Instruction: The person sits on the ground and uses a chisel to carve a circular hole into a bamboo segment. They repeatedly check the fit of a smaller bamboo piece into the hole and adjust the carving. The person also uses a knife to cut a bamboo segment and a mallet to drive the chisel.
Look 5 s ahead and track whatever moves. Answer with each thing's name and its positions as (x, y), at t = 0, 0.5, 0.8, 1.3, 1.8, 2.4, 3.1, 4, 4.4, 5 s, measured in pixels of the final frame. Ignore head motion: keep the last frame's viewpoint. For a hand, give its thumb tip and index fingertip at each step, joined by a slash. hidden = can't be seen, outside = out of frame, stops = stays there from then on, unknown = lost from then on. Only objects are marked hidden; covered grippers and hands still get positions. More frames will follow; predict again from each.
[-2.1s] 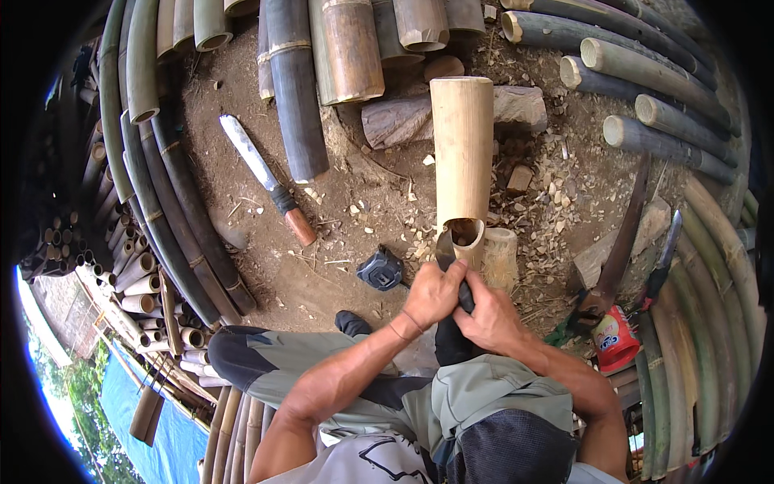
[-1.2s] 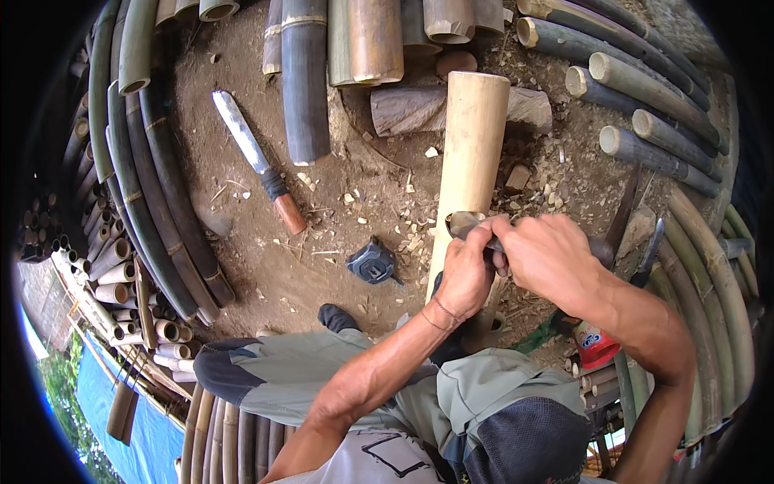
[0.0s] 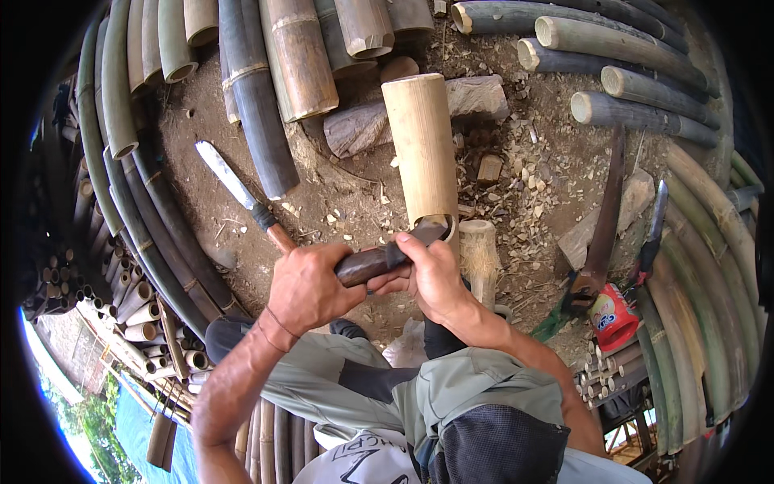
curved carving knife with dark handle: (389, 257) (396, 261) (400, 263) (445, 296) (431, 291) (392, 263) (383, 252) (392, 274) (450, 292) (485, 253)
left hand: (357, 284)/(348, 263) (444, 225)/(434, 221) (369, 269)/(364, 257) (397, 316)/(401, 294) (408, 331)/(407, 301) (379, 288)/(367, 272) (346, 253)/(343, 244) (350, 289)/(356, 271) (434, 327)/(429, 303) (467, 240)/(489, 250)
right hand: (403, 234)/(381, 249) (470, 223)/(449, 218) (433, 248)/(409, 245) (447, 290)/(434, 284) (435, 274)/(427, 278) (393, 252)/(385, 258) (416, 251)/(390, 249) (413, 263)/(391, 262) (448, 280)/(441, 282) (506, 264)/(503, 249)

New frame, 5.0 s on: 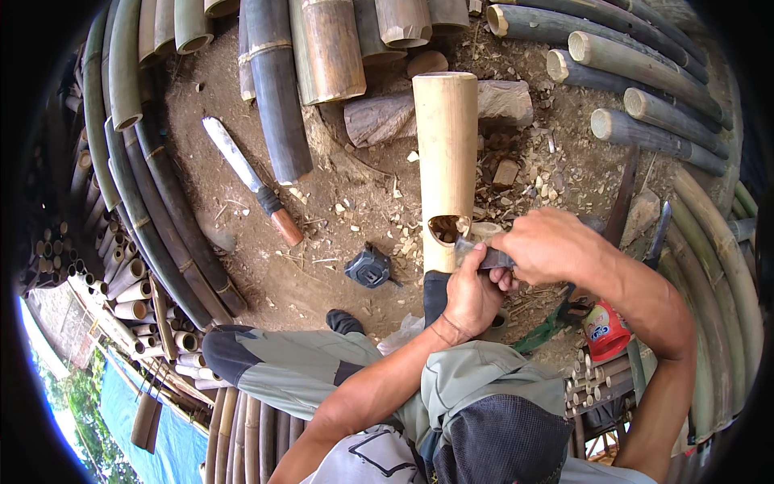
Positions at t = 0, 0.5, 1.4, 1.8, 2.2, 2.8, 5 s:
curved carving knife with dark handle: (496, 257) (455, 273) (484, 158) (537, 230) (543, 242) stops
dark bamboo pole with tapered end: (275, 73) (275, 73) (275, 73) (254, 34) (313, 177) (282, 193) outside
wooden club mallet: (486, 236) (486, 236) (486, 236) (486, 236) (486, 236) (489, 265) hidden
left hand: (479, 243)/(499, 254) (450, 253)/(449, 283) (432, 221)/(462, 239) (313, 145)/(266, 143) (336, 313)/(372, 301) unknown
right hand: (515, 270)/(513, 255) (451, 287)/(449, 280) (461, 213)/(467, 209) (528, 239)/(527, 223) (378, 261)/(360, 223) (470, 292)/(501, 261) unknown

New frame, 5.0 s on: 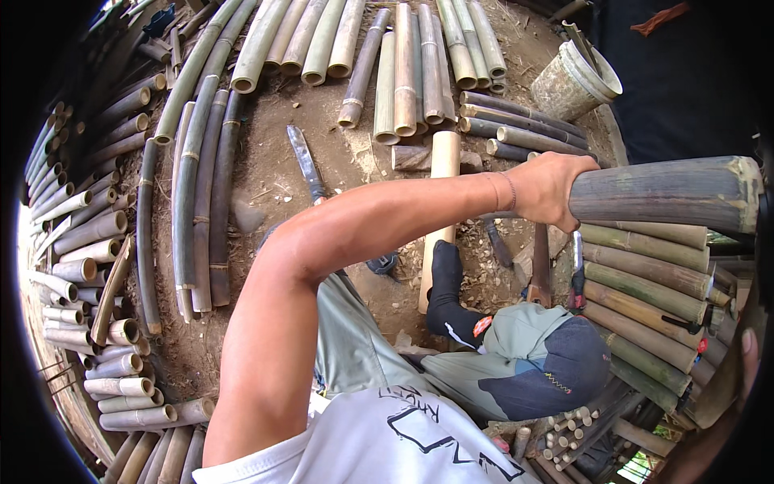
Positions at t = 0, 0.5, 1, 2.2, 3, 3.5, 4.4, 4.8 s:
curved carving knife with dark handle: (496, 238) (496, 238) (496, 238) (495, 256) (461, 250) (503, 229) (489, 190) (489, 190)
dark bamboo pole with tapered end: (641, 194) (642, 190) (604, 173) (598, 178) (583, 170) (652, 188) (544, 214) (541, 212)
wooden club mallet: hidden hidden (725, 337) (493, 273) stops
left hand: (574, 225)/(597, 183) (570, 222)/(590, 179) (570, 225)/(588, 169) (531, 254)/(560, 106) (547, 243)/(561, 106) (560, 234)/(568, 108) (524, 240)/(531, 196) (531, 241)/(538, 198)

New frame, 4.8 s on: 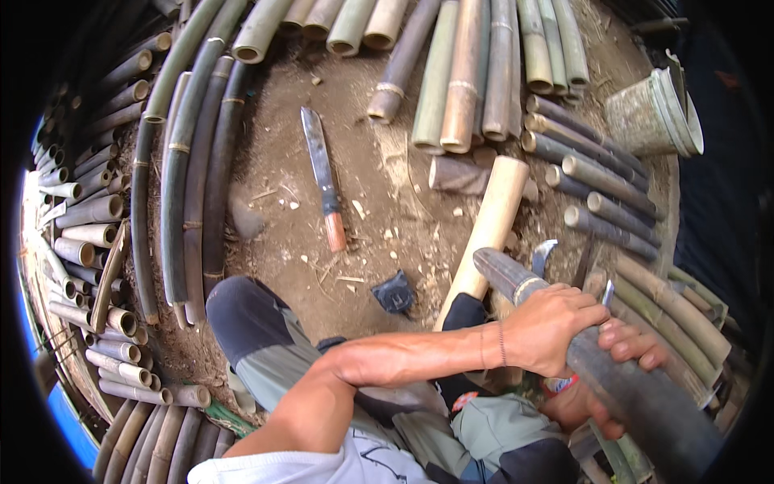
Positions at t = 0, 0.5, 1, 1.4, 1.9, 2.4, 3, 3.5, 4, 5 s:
curved carving knife with dark handle: (541, 260) (541, 260) (541, 260) (543, 267) (545, 272) (599, 289) (556, 257) (560, 258) (554, 267) (495, 307)
dark bamboo pole with tapered end: (593, 351) (595, 350) (574, 368) (630, 277) (449, 71) (430, 122) stops
left hand: (566, 366)/(597, 322) (567, 363)/(601, 321) (552, 378)/(596, 337) (586, 309)/(601, 241) (436, 148)/(399, 125) (459, 245)/(434, 223) (481, 279)/(463, 250) (483, 278)/(463, 251) (483, 277)/(464, 251) (488, 273)/(459, 254)
right hand: (585, 446)/(647, 361) (601, 448)/(652, 364) (577, 460)/(635, 392) (730, 319)/(714, 236) (529, 287)/(549, 278) (593, 281)/(600, 275) (541, 270)/(547, 245) (568, 261)/(562, 250) (558, 268)/(554, 264) (477, 331)/(477, 327)

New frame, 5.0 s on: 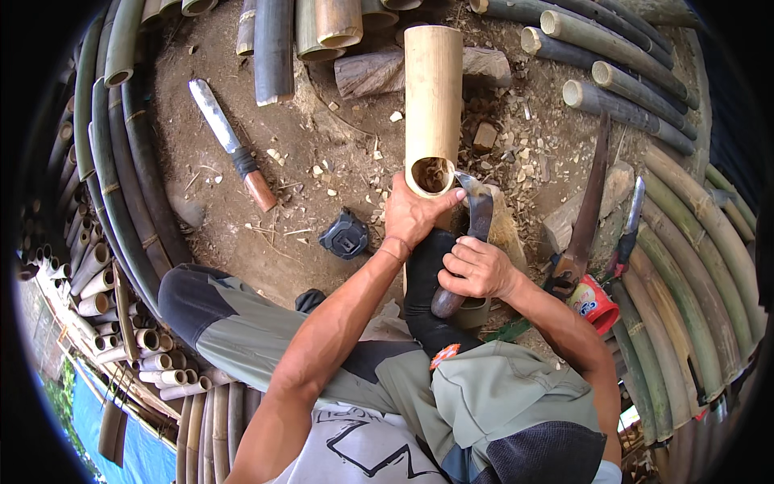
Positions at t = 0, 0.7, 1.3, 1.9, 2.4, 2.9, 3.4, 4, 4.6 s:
pale bamboo segment with carved holes: (431, 151) (430, 153) (425, 147) (429, 143) (429, 146) (429, 146) (429, 146) (389, 172) (318, 208)
curved carving knife with dark handle: (472, 242) (451, 262) (473, 219) (479, 135) (518, 116) (526, 136) (526, 136) (526, 136) (511, 122)
black and blue tape measure: (345, 235) (345, 235) (345, 235) (345, 235) (330, 246) (267, 246) stops
left hand: (458, 196)/(420, 176) (438, 204)/(426, 174) (436, 195)/(423, 173) (445, 179)/(425, 184) (346, 247)/(348, 229) (392, 228)/(381, 208) (418, 208)/(388, 196) (403, 182)/(368, 143) (341, 178)/(367, 141)
right hand: (450, 278)/(448, 274) (438, 306)/(431, 295) (460, 245)/(462, 231) (468, 104)/(471, 103) (517, 141)/(530, 100) (486, 144)/(496, 137) unknown

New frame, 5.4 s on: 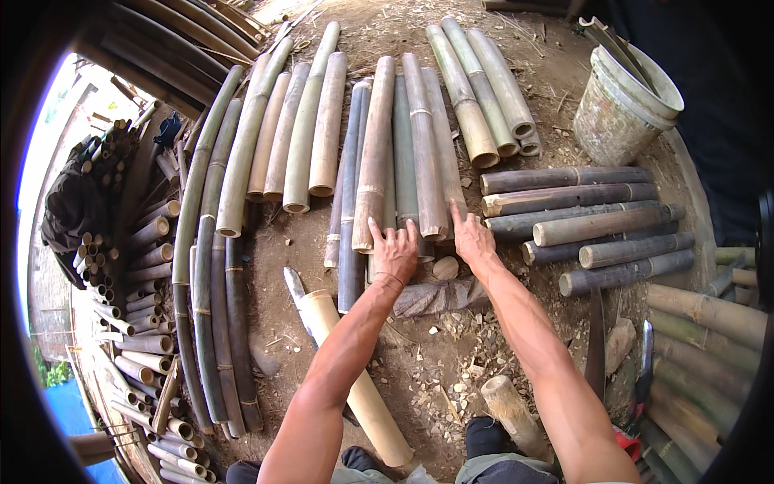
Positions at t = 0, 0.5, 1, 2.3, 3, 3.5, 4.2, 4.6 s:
thick tan bamboo tube: (445, 143) (496, 206) (488, 259) (475, 351) (409, 349) (375, 347) (364, 446) (344, 441)
thick gray-green bamboo tube: (405, 151) (394, 200) (419, 273) (403, 291) (394, 188) stops
left hand: (408, 246)/(406, 219) (380, 275)/(374, 255) (423, 332)/(433, 330) (422, 374)/(409, 345) (420, 416)/(407, 372) (387, 407)/(398, 376) (299, 457)/(376, 452) (286, 438)/(372, 439)
right hand: (468, 235)/(458, 199) (522, 292)/(509, 271) (503, 317)/(493, 301) (473, 421)/(471, 388) (480, 344)/(475, 333) (437, 275)/(448, 255) (391, 363)/(354, 359) (410, 377)/(367, 379)

